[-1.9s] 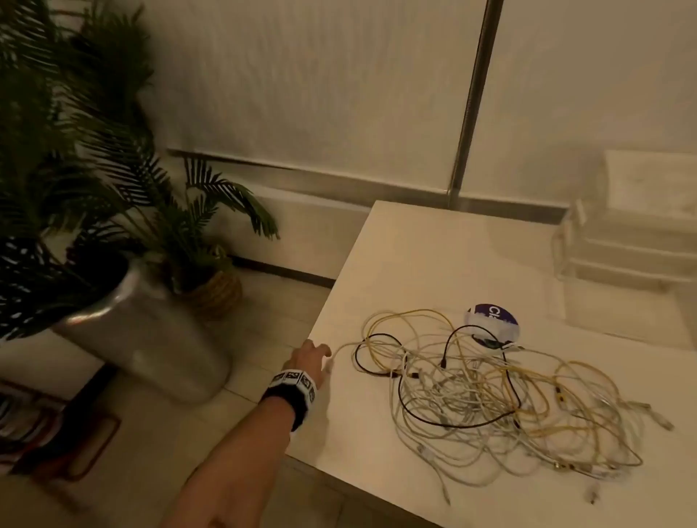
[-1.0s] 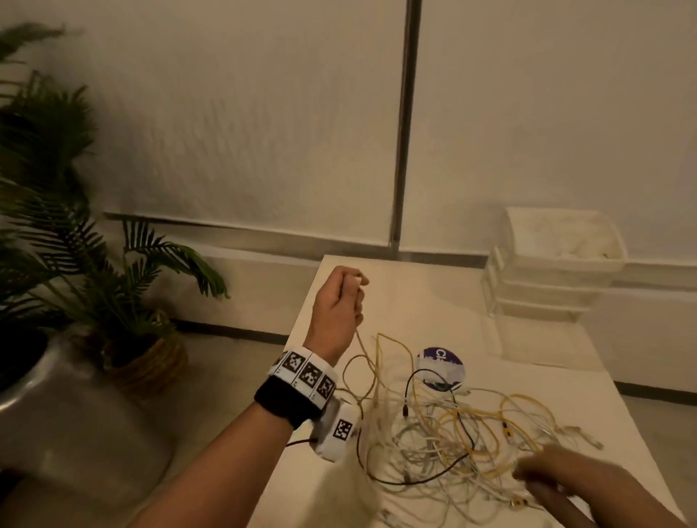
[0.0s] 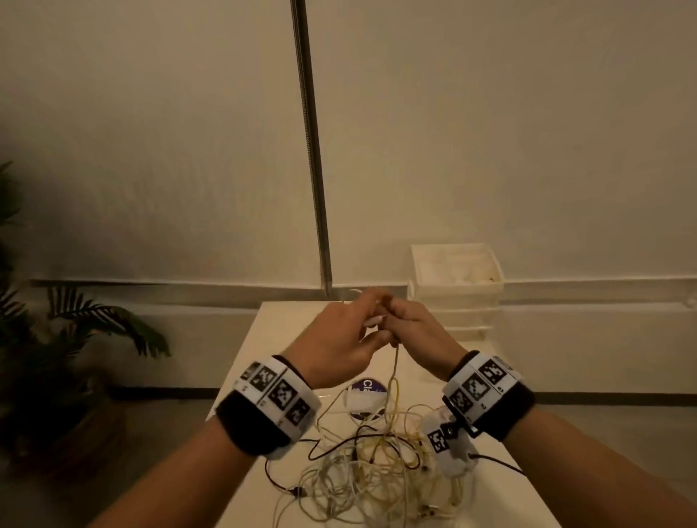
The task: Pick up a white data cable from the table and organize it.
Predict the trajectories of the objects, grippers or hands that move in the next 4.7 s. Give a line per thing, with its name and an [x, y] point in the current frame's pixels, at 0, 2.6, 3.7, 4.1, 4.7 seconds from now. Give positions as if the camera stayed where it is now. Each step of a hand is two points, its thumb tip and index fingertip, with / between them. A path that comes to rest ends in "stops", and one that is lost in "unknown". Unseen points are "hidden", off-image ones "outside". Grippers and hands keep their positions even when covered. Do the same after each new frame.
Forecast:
tangled pile of white, yellow and black cables: [376, 474] [384, 475] [373, 467] [370, 449] [381, 447]
white data cable: [395, 359] hidden [292, 462] [339, 385] [324, 347]
white USB cable with blue-tipped plug: hidden hidden [399, 418] [373, 362] [359, 342]

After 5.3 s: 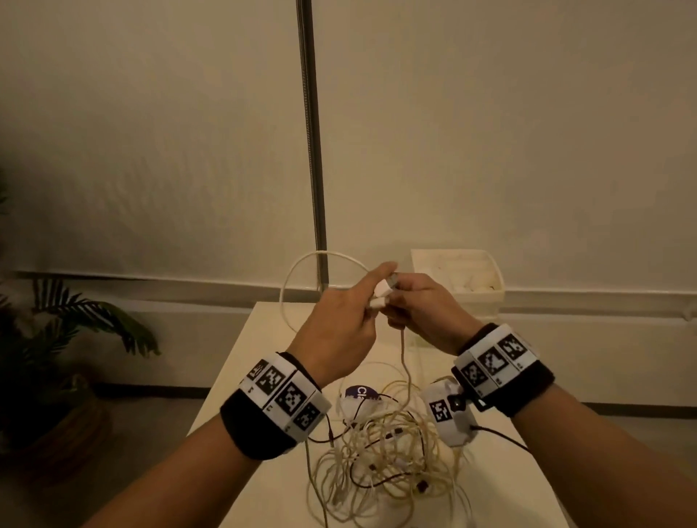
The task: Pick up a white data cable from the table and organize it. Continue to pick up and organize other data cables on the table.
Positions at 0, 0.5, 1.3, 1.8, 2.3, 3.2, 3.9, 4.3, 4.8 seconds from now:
tangled pile of white, yellow and black cables: [387, 463] [381, 465] [382, 457] [371, 494] [371, 494] [371, 494] [371, 494] [346, 477] [376, 472]
white data cable: [308, 463] [302, 433] [317, 459] [301, 463] hidden hidden outside [188, 515] [334, 400]
white USB cable with blue-tipped plug: [338, 255] [359, 297] [389, 301] [381, 286] hidden hidden outside outside [359, 412]
white data cable: hidden hidden hidden hidden hidden hidden [317, 466] [333, 356] [388, 363]
left hand: [377, 300]/[401, 263] [314, 244]/[330, 235] [360, 282]/[373, 271] [323, 264]/[338, 259] unknown
right hand: [383, 292]/[378, 301] [386, 360]/[380, 385] [397, 324]/[386, 345] [393, 338]/[386, 360] unknown

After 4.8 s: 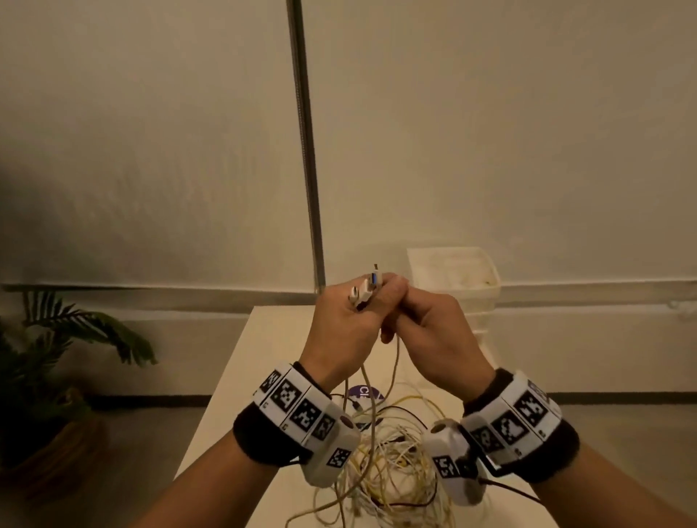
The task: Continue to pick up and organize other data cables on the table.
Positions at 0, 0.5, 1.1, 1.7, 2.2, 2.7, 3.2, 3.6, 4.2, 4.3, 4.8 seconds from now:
tangled pile of white, yellow and black cables: [397, 463] [404, 462] [406, 472] [401, 466] [404, 465] [394, 467] [405, 470] [406, 476] [392, 474] [391, 475] [397, 474]
white data cable: [346, 397] [334, 360] [321, 494] [315, 457] [337, 465] [324, 457] [349, 476] [359, 499] [314, 436] [311, 467] [308, 488]
white USB cable with blue-tipped plug: [371, 408] [363, 370] [335, 483] [338, 420] [351, 469] [343, 423] [363, 499] [363, 525] [336, 395] [330, 408] [326, 478]
white data cable: [396, 359] [365, 324] [409, 372] [369, 297] [325, 254] [377, 264] [349, 187] [350, 161] [258, 147] [234, 139] [401, 378]
left hand: [395, 280]/[406, 289] [324, 217]/[340, 260] [395, 326]/[399, 331] [319, 245]/[338, 242] [380, 290]/[400, 263] [337, 270]/[353, 223] [373, 304]/[392, 270] [393, 304]/[406, 305] [291, 209]/[298, 221] [327, 261]/[318, 280] [365, 310]/[380, 304]
right hand: [387, 310]/[370, 315] [387, 357]/[374, 369] [399, 308]/[400, 334] [400, 363]/[389, 378] [408, 277]/[393, 289] [395, 346]/[392, 365] [407, 263]/[391, 277] [406, 256]/[383, 269] [388, 359]/[384, 385] [393, 344]/[390, 367] [393, 307]/[385, 331]

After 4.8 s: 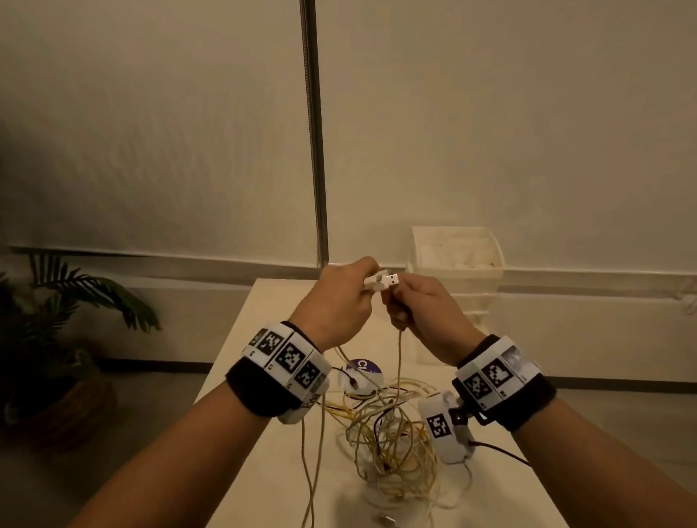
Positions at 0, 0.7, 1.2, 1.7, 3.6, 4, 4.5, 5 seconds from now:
tangled pile of white, yellow and black cables: [390, 441] [385, 399] [402, 430] [405, 423] [385, 438] [385, 438] [385, 438] [408, 414]
white data cable: [304, 449] [305, 417] [319, 414] [314, 423] hidden [227, 508] [271, 404] [333, 471]
white USB cable with blue-tipped plug: [321, 441] [329, 385] [345, 384] [333, 418] hidden [243, 486] [291, 422] [352, 368]
white data cable: [400, 351] [390, 187] [402, 147] [420, 326] hidden outside hidden hidden
white data cable: hidden hidden hidden hidden [379, 517] [375, 510] [407, 432] [434, 297]
left hand: [367, 282]/[383, 277] [329, 237]/[335, 166] [346, 231]/[334, 152] [373, 257]/[387, 259] unknown
right hand: [395, 281]/[386, 303] [418, 288]/[408, 305] [428, 247]/[417, 268] [416, 260]/[398, 282] unknown

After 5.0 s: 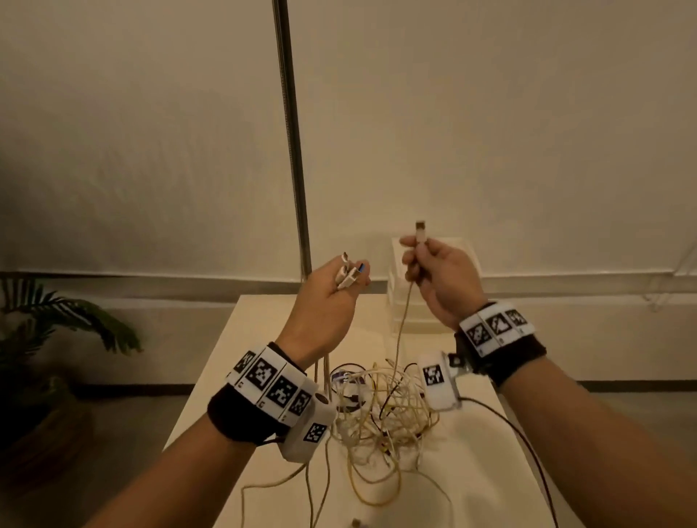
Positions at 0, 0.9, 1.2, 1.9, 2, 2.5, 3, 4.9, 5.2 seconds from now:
tangled pile of white, yellow and black cables: [383, 419] [370, 425] [365, 427] [366, 432] [359, 429] [357, 436] [360, 437] [351, 443] [351, 443]
white data cable: [308, 479] [295, 341] [273, 349] [292, 338] [286, 409] [288, 461] [272, 435] [252, 485] [256, 504]
white USB cable with blue-tipped plug: [327, 376] [317, 351] [300, 363] [324, 357] [308, 347] [301, 363] [294, 377] [278, 466] [285, 489]
white data cable: [406, 305] [331, 298] [333, 318] [341, 278] [322, 282] [251, 289] [325, 282] outside outside
left hand: [363, 260]/[361, 285] [290, 203]/[312, 246] [295, 214]/[297, 258] [315, 219]/[324, 242] [276, 196]/[289, 213] [348, 290]/[357, 289] [264, 231]/[276, 238] [268, 280]/[254, 320] [290, 302]/[260, 340]
right hand: [418, 248]/[401, 245] [358, 327]/[344, 336] [366, 338]/[367, 358] [360, 332]/[355, 353] [361, 352]/[359, 373] [363, 290]/[356, 308] [374, 338]/[371, 352] unknown

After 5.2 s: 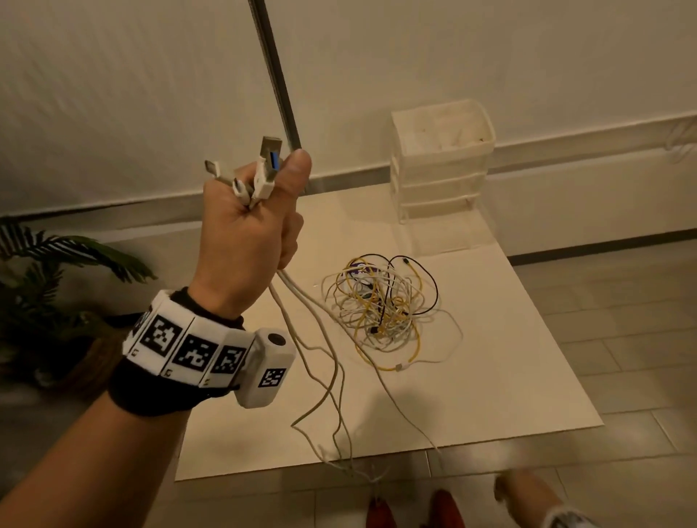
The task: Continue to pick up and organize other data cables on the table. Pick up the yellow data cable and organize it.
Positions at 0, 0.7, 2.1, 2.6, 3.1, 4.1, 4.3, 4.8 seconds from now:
tangled pile of white, yellow and black cables: [379, 305] [379, 305] [379, 305] [397, 317] [395, 313] [394, 319] stops
white data cable: [305, 365] [298, 378] [388, 305] [304, 252] [298, 372] [263, 353] [267, 346] [331, 371]
white USB cable with blue-tipped plug: [331, 348] [317, 377] hidden hidden hidden hidden hidden hidden
white data cable: [381, 381] [351, 401] hidden hidden hidden hidden hidden hidden
white data cable: [457, 343] [463, 334] [427, 180] [349, 188] [406, 199] [355, 129] [352, 193] [418, 186]
left hand: [297, 154]/[270, 208] [250, 195]/[297, 230] [407, 123]/[441, 162] [175, 19]/[245, 102] [394, 206]/[392, 212] [271, 136]/[269, 125] [237, 84]/[236, 59] [346, 191]/[369, 201]
right hand: [507, 487]/[500, 499] [416, 367]/[403, 356] [404, 188]/[404, 216] [410, 235]/[409, 257] [396, 220]/[397, 242] [422, 216]/[421, 241] [428, 210]/[427, 237] [401, 188]/[397, 219]

